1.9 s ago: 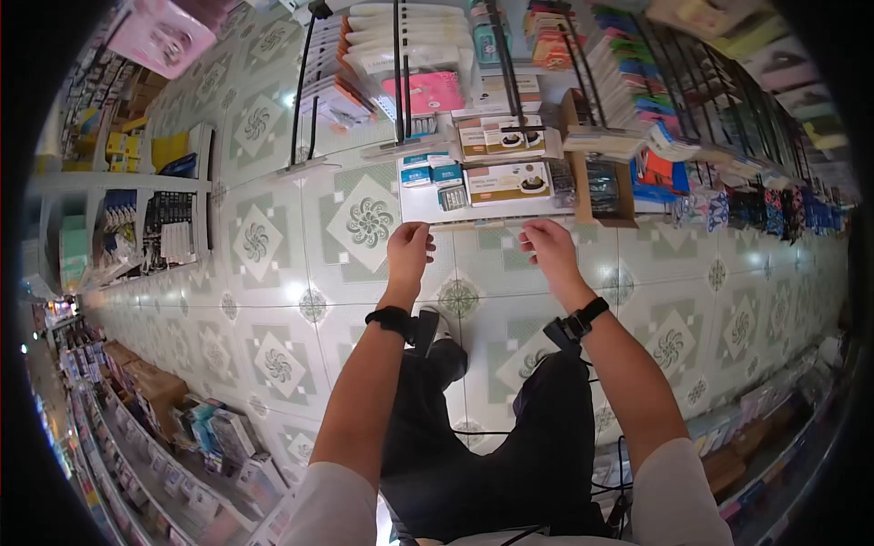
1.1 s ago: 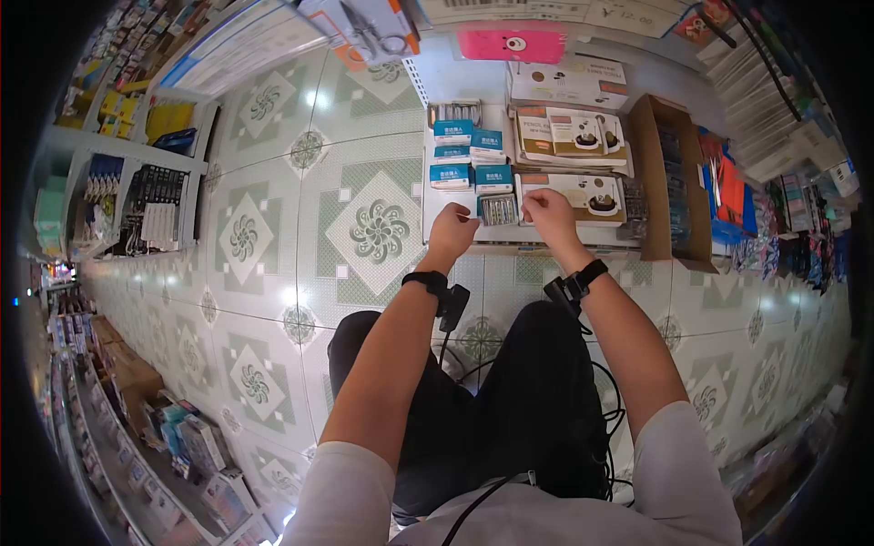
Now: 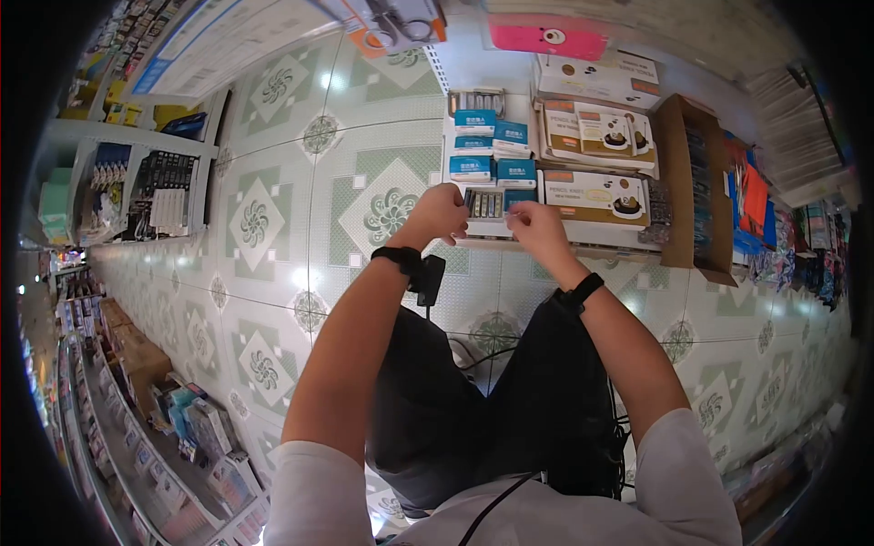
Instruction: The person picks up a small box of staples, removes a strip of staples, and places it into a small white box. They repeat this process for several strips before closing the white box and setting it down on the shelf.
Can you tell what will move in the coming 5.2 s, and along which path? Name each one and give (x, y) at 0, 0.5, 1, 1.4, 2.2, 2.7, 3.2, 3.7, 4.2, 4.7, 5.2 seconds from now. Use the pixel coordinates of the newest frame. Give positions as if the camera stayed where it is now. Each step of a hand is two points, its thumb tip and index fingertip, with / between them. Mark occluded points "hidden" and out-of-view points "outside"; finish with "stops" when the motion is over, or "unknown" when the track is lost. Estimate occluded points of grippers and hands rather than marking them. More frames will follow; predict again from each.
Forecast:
small open white staple box: (485, 205) (464, 219) (460, 218) (456, 215) (450, 213) (452, 218) stops
silver staple strip: hidden hidden hidden hidden hidden hidden hidden hidden hidden (470, 214) (525, 222)
left hand: (465, 213)/(460, 211) (453, 231)/(449, 230) (451, 228)/(444, 228) (453, 224)/(449, 230) (445, 224)/(442, 230) (456, 233)/(453, 236) (460, 233)/(451, 237) (458, 233)/(452, 235) (459, 230)/(453, 232) (469, 231)/(469, 233) (518, 217)/(516, 221)
right hand: (509, 217)/(510, 212) (484, 234)/(490, 229) (476, 242)/(484, 240) (481, 238)/(480, 235) (466, 215)/(463, 220) (467, 223)/(463, 225) (465, 226)/(464, 225) (468, 229)/(470, 214) (469, 230)/(470, 214) (472, 223)/(470, 222) (528, 230)/(523, 240)

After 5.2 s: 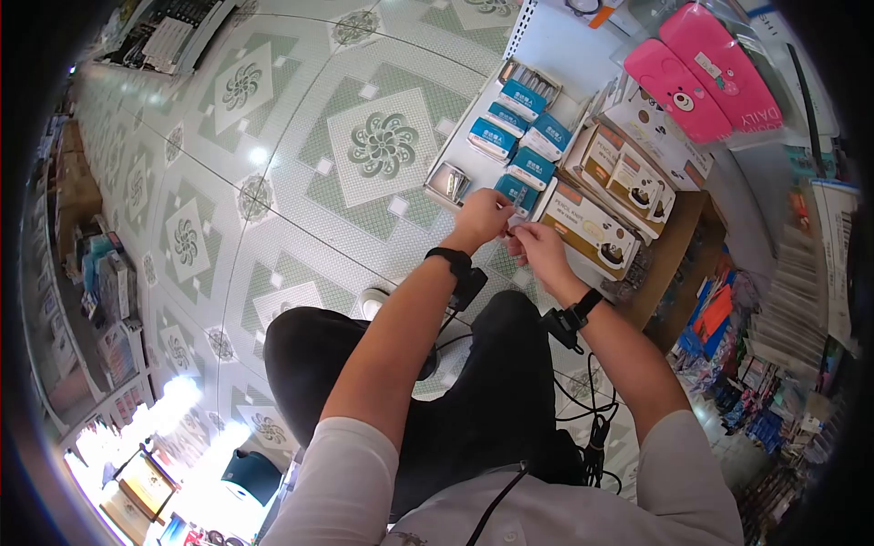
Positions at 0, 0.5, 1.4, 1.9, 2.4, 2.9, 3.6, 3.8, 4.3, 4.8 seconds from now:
silver staple strip: (518, 217) (521, 210) (526, 197) stops
silver staple strip: hidden hidden (452, 184) (455, 178) (461, 192) (500, 193) (517, 197) stops
left hand: (514, 210)/(508, 211) (513, 214)/(501, 222) (439, 165)/(435, 164) (449, 175)/(447, 175) (464, 184)/(461, 185) (507, 186)/(501, 190) (517, 189)/(502, 193) (516, 187)/(501, 190) (515, 193)/(508, 189) (519, 196)/(515, 191)
right hand: (518, 227)/(508, 233) (511, 224)/(501, 232) (473, 188)/(471, 191) (448, 188)/(459, 194) (467, 186)/(465, 200) (523, 191)/(515, 192) (545, 189)/(533, 190) (544, 190)/(534, 192) (529, 198)/(524, 205) (533, 206)/(526, 210)

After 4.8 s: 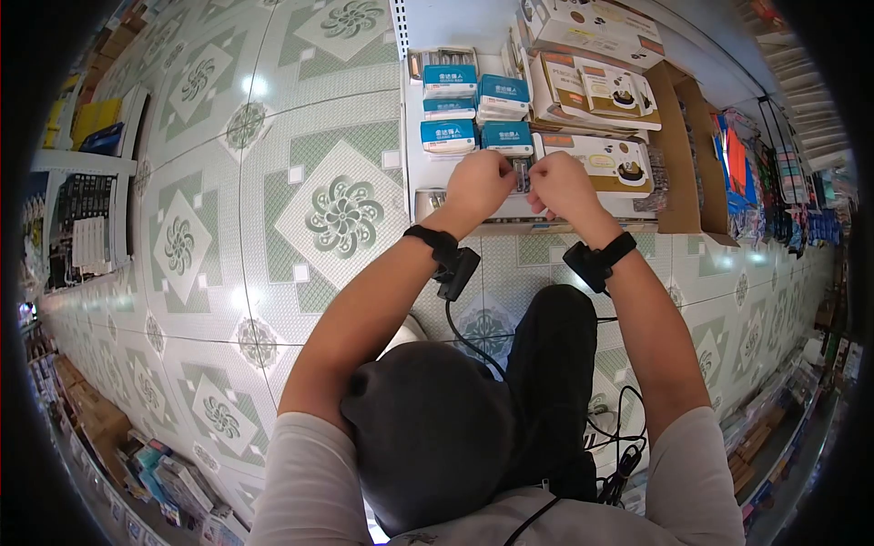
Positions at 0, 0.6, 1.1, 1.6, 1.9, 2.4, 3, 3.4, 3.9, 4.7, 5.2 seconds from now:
silver staple strip: hidden (443, 206) (441, 205) (450, 201) (512, 173) (517, 175) (517, 176) (510, 176) (508, 176) (515, 176) (519, 176)
left hand: (513, 174)/(504, 173) (436, 206)/(420, 208) (442, 207)/(425, 210) (443, 199)/(435, 189) (503, 177)/(498, 160) (509, 179)/(501, 164) (510, 179)/(497, 181) (445, 204)/(430, 203) (448, 212)/(434, 217) (446, 202)/(428, 205) (447, 207)/(425, 203)
right hand: (535, 175)/(529, 184) (472, 194)/(475, 201) (489, 192)/(493, 210) (505, 183)/(505, 192) (538, 165)/(534, 178) (538, 167)/(531, 176) (541, 170)/(532, 178) (531, 179)/(522, 186) (527, 177)/(518, 183) (510, 175)/(503, 187) (526, 164)/(519, 173)

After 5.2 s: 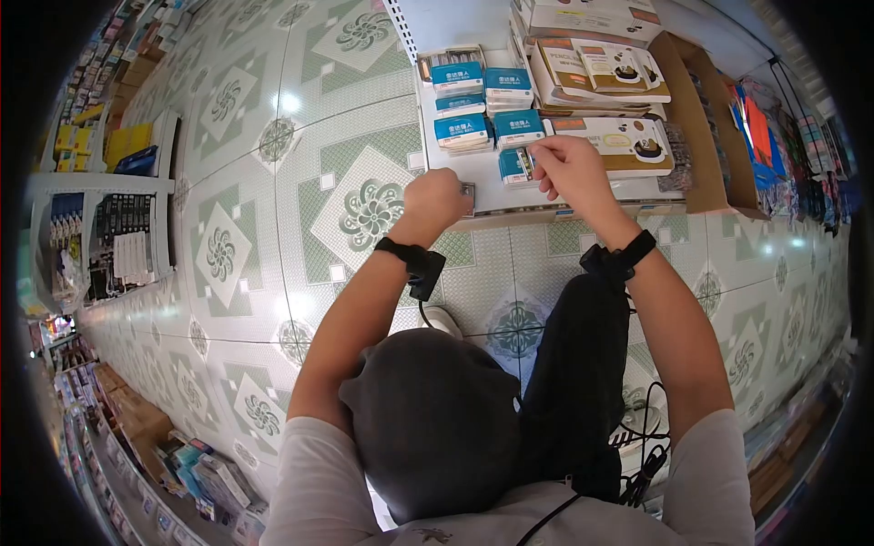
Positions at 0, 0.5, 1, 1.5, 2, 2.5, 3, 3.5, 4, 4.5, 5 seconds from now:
silver staple strip: (466, 191) (529, 162) (544, 159) (537, 160) (541, 158) (555, 162) stops
silver staple strip: hidden hidden hidden hidden hidden (467, 198) (467, 184) (518, 165) stops
left hand: (467, 199)/(446, 198) (516, 174)/(498, 184) (519, 165)/(501, 180) (511, 164)/(497, 170) (514, 163)/(502, 162) (467, 198)/(448, 202) (469, 189)/(449, 192) (513, 163)/(492, 165) (517, 166)/(493, 168) (510, 162)/(491, 167) (503, 150)/(489, 158)
right hand: (533, 148)/(528, 158) (554, 143)/(547, 150) (554, 141)/(548, 149) (552, 141)/(547, 149) (553, 143)/(546, 150) (537, 144)/(532, 153) (550, 144)/(543, 149) (555, 133)/(548, 140) (554, 125)/(548, 132) (549, 123)/(544, 131) (547, 118)/(543, 125)

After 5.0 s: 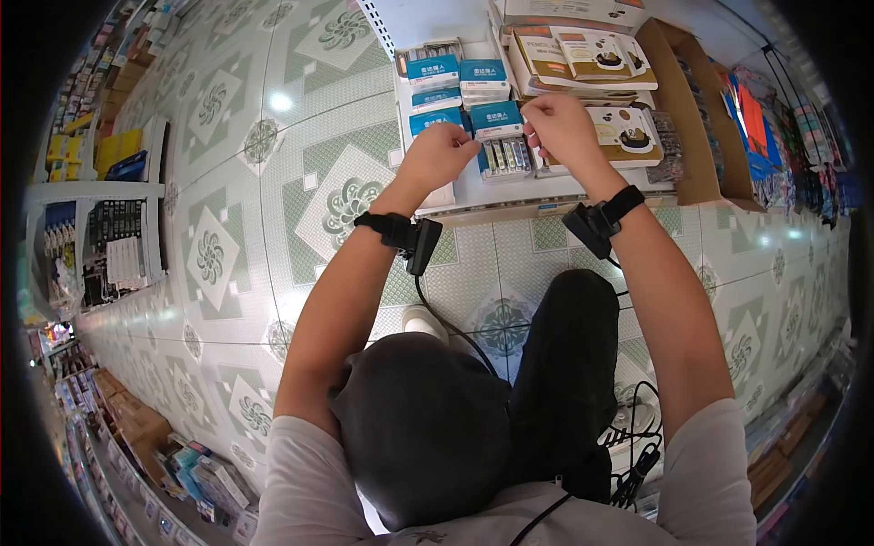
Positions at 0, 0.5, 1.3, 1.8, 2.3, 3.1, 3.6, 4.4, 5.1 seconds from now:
small open white staple box: (437, 194) (437, 194) (437, 194) (428, 188) (421, 186) (425, 193) (423, 193) stops
left hand: (479, 144)/(466, 152) (492, 157)/(476, 160) (440, 160)/(424, 174) (421, 188)/(405, 192) (426, 187)/(406, 183) (422, 185)/(403, 173) (487, 162)/(475, 149) (500, 171)/(494, 144) (487, 162)/(477, 163)
right hand: (524, 109)/(521, 116) (507, 163)/(506, 158) (476, 159)/(477, 151) (460, 181)/(456, 169) (445, 197)/(442, 197) (447, 208)/(455, 205) (511, 155)/(504, 134) (514, 168)/(508, 151) (501, 165)/(497, 159)

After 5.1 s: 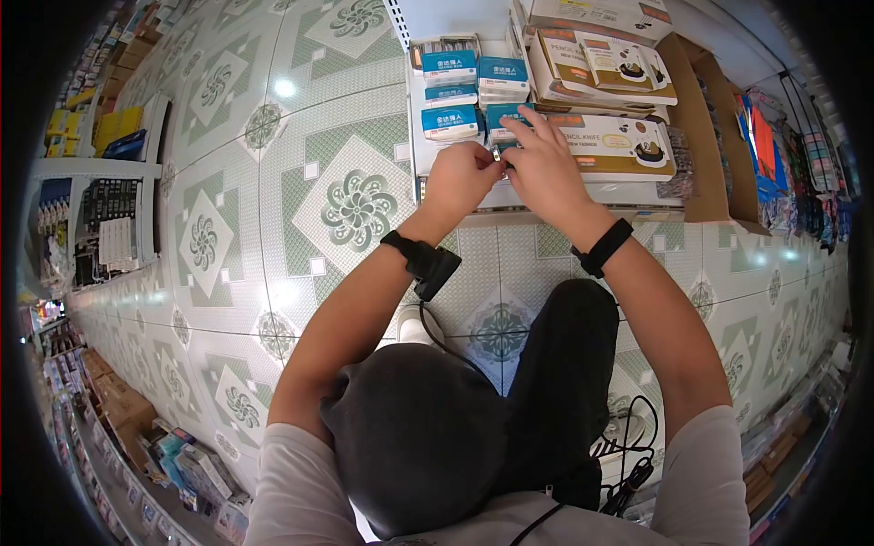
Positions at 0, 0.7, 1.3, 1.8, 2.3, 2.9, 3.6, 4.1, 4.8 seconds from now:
small open white staple box: (423, 188) (423, 188) (423, 188) (423, 188) (423, 188) (423, 188) (423, 188) (423, 188) (412, 202)
left hand: (500, 164)/(489, 164) (445, 184)/(428, 188) (445, 188)/(426, 187) (432, 180)/(422, 172) (500, 176)/(482, 163) (499, 168)/(488, 170) (451, 177)/(444, 182) (442, 181)/(440, 187) (428, 169)/(420, 173)
right hand: (515, 169)/(512, 162) (495, 166)/(489, 153) (502, 160)/(499, 154) (542, 154)/(533, 141) (538, 167)/(526, 144) (509, 171)/(503, 148) (459, 192)/(457, 171) (445, 197)/(446, 173) (441, 201)/(440, 171)

